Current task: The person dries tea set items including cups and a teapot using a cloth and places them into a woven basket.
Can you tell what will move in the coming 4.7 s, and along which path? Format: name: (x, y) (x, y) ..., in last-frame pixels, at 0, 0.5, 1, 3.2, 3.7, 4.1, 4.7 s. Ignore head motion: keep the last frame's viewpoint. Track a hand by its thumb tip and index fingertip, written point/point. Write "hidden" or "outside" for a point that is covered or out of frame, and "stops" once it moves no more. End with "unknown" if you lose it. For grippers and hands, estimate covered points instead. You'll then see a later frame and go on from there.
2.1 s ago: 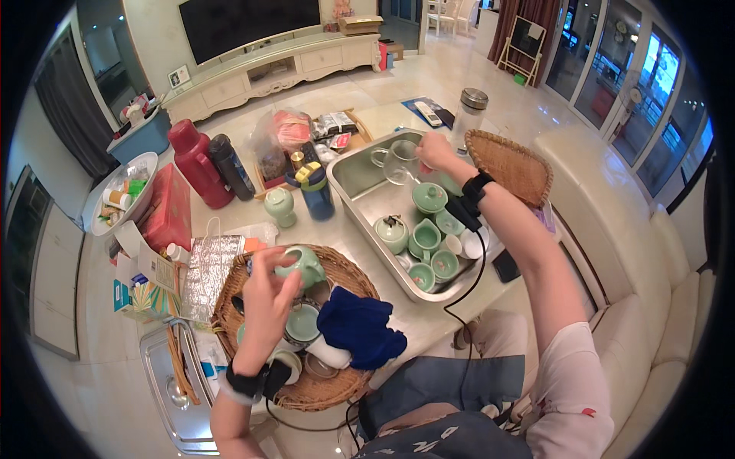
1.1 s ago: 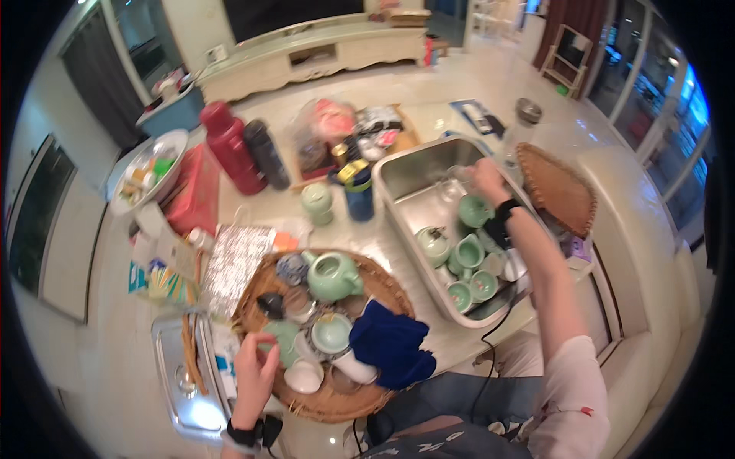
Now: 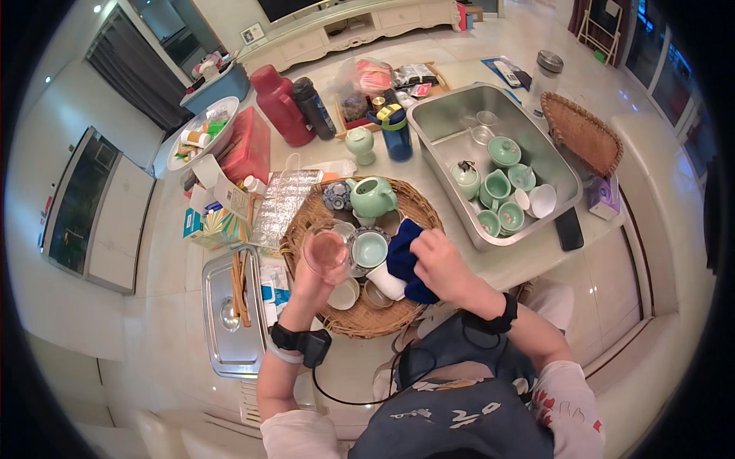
clear glass tea strainer: (326, 249) (366, 255) (378, 254) (490, 111) (484, 121) stops
dark blue cloth: (408, 259) (399, 268) (415, 277) (409, 268) stops
left hand: (311, 232)/(338, 243) (348, 250)/(357, 244) (356, 249)/(369, 249) (351, 284)/(351, 261) (346, 295)/(345, 275) (320, 286)/(316, 267) (340, 232)/(338, 217)
right hand: (420, 270)/(413, 257) (373, 298)/(368, 267) (401, 236)/(399, 236) (504, 113)/(500, 115) (490, 117)/(491, 128) (484, 124)/(482, 115) (423, 302)/(403, 278)

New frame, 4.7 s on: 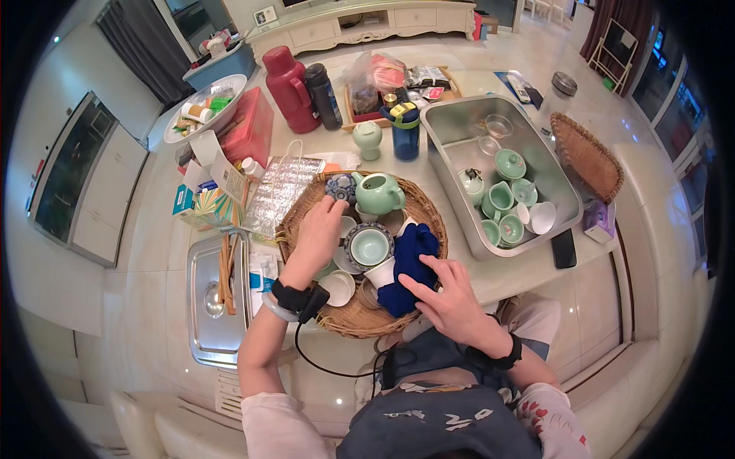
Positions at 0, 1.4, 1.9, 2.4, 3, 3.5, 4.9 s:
dark blue cloth: (410, 267) (410, 267) (413, 273) (407, 258) (385, 248) (396, 277) (440, 273)
small pale green teacup: (369, 247) (358, 220) (336, 227) (367, 246) (387, 284) (363, 245) hidden
left hand: (344, 223)/(344, 207) (342, 232)/(352, 219) (331, 235)/(331, 212) (358, 258)/(363, 224) (381, 263)/(375, 265) (350, 229)/(349, 232) (278, 230)/(261, 226)
right hand: (424, 304)/(408, 278) (415, 299)/(430, 281) (420, 257)/(425, 238) (370, 284)/(360, 258) (391, 262)/(386, 242) (401, 268)/(395, 247) (478, 247)/(471, 230)

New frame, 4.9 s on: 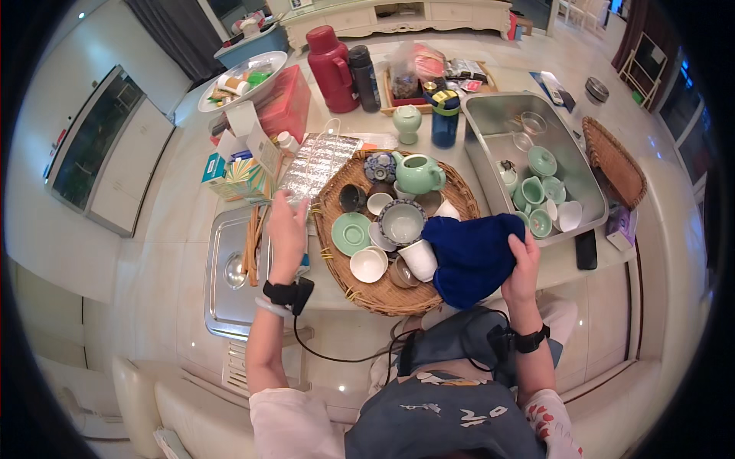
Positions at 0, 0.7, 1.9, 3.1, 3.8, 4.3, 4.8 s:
dark blue cloth: (471, 258) (467, 259) (422, 248) (419, 244) (422, 250) (447, 256) (447, 256)
blue and white floral gaiwan bowl: (402, 223) (397, 220) (395, 241) (404, 257) (390, 197) (440, 221) (510, 139)
left hand: (310, 204)/(292, 199) (375, 217)/(381, 203) (393, 240)/(393, 211) (398, 235)/(398, 217) (378, 180)/(373, 175) (420, 217)/(418, 195) (369, 237)/(370, 221)
right hand: (510, 236)/(503, 219) (505, 249)/(497, 231) (413, 278)/(405, 265) (441, 217)/(406, 223) (460, 209)/(431, 212) (461, 201)/(470, 197) (525, 141)/(520, 142)

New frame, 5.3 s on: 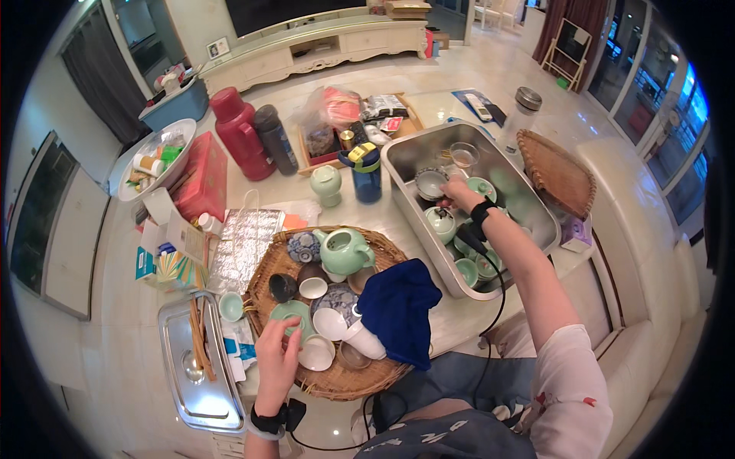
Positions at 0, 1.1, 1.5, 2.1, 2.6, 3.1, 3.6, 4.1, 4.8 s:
dark blue cloth: (400, 309) (400, 309) (390, 285) (380, 305) (376, 297) (374, 306) (394, 295) (378, 317) (397, 317)
blue and white floral gaiwan lid: (303, 247) (310, 239) (276, 247) (317, 273) (367, 301) (376, 310) (384, 319) (367, 331) (348, 314)
left hand: (299, 331)/(298, 321) (312, 253)/(304, 221) (284, 245)/(275, 236) (371, 331)/(374, 313) (371, 320)/(368, 300) (389, 335)/(390, 315) (366, 328)/(366, 302) (342, 318)/(356, 313) (340, 306)/(336, 298)
right hand: (442, 185)/(444, 189) (391, 334)/(403, 297) (384, 331)/(390, 303) (391, 305)/(394, 289) (395, 324)/(414, 290) (398, 315)/(392, 293) (409, 307)/(411, 281) (381, 338)/(391, 299) (418, 293)/(393, 295)

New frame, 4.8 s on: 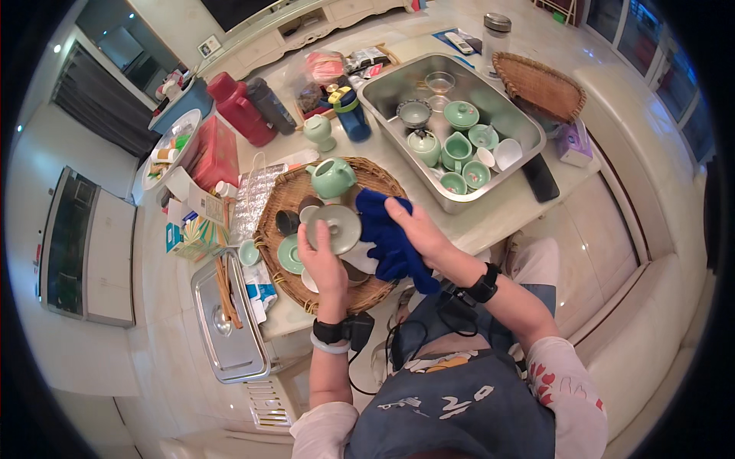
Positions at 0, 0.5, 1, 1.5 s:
dark blue cloth: (392, 239) (376, 237) (369, 241) (351, 236)
left hand: (325, 224)/(323, 219) (290, 236)/(336, 204) (333, 250)/(342, 221) (327, 238)/(348, 214)
right hand: (388, 198)/(371, 207) (360, 257)/(346, 238) (367, 252)/(368, 238) (360, 253)/(349, 233)

